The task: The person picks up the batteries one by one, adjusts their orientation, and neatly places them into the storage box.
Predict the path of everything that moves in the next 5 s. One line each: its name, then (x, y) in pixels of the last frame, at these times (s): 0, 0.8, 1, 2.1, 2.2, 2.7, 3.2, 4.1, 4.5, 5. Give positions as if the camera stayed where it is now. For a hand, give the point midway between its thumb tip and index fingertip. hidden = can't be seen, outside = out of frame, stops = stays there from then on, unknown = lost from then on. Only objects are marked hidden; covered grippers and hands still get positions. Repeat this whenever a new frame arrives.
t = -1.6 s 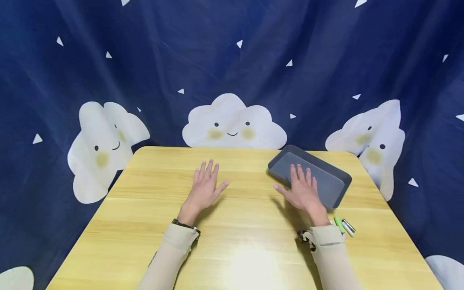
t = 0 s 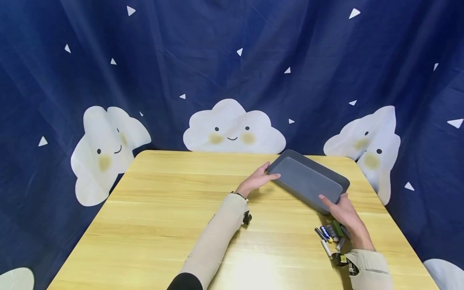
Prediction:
dark gray rectangular tray: (307, 180) (302, 182) (300, 181) (278, 180) (275, 180) (266, 180) (252, 180) (240, 181) stops
left hand: (273, 168) (272, 175) (271, 175) (248, 178) (247, 178) (237, 182) (224, 185) (212, 189) (211, 187) (210, 181)
right hand: (335, 193) (327, 197) (325, 197) (300, 191) (299, 191) (291, 189) (276, 186) (265, 185) stops

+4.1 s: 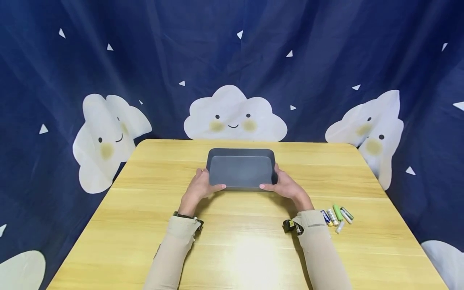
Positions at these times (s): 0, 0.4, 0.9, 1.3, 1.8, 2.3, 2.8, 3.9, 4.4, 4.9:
right hand: (266, 173) (268, 173) (268, 174) (269, 174) (272, 178) (274, 179) (274, 178) (335, 196) (339, 211) (338, 213)

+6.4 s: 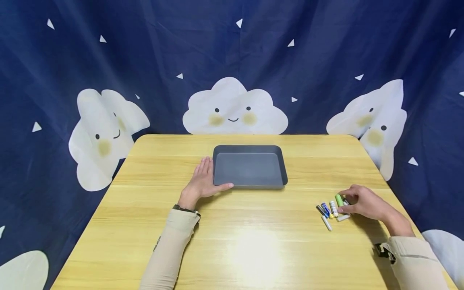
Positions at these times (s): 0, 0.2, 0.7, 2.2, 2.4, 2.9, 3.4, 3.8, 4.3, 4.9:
green battery: (339, 201) (340, 199) (340, 193) (291, 168) (284, 165) (268, 161) (251, 159) (240, 160) (232, 160) (228, 165)
right hand: (337, 204) (338, 203) (338, 198) (290, 169) (282, 167) (265, 163) (248, 162) (237, 162) (229, 162) (225, 171)

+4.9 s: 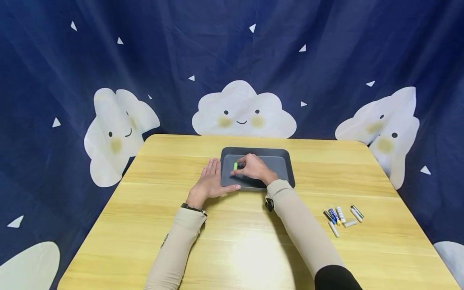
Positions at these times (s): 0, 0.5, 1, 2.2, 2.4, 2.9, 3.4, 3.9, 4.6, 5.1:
green battery: (236, 166) (236, 169) (234, 169) (224, 169) stops
right hand: (233, 173) (233, 175) (232, 173) (222, 171) (223, 168) (241, 158) (303, 166) (339, 196) (340, 214) (337, 216)

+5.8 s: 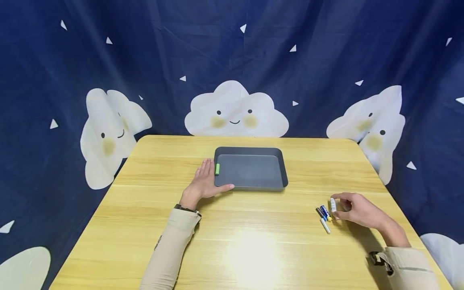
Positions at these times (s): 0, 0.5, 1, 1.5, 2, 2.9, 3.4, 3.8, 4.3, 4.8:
white battery with dark print: (334, 205) (327, 195) (316, 185) (303, 177) (285, 168) (253, 162) (241, 162) (234, 164) (226, 167) (224, 169)
right hand: (331, 207) (324, 197) (314, 185) (302, 177) (284, 168) (251, 164) (239, 163) (231, 165) (223, 169) (221, 170)

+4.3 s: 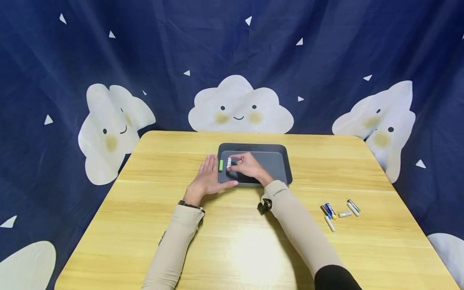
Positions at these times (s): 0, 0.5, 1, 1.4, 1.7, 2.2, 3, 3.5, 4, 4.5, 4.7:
right hand: (227, 164) (224, 166) (223, 166) (222, 166) (222, 166) (226, 162) (277, 151) (320, 170) (331, 201) (328, 214) (328, 213)

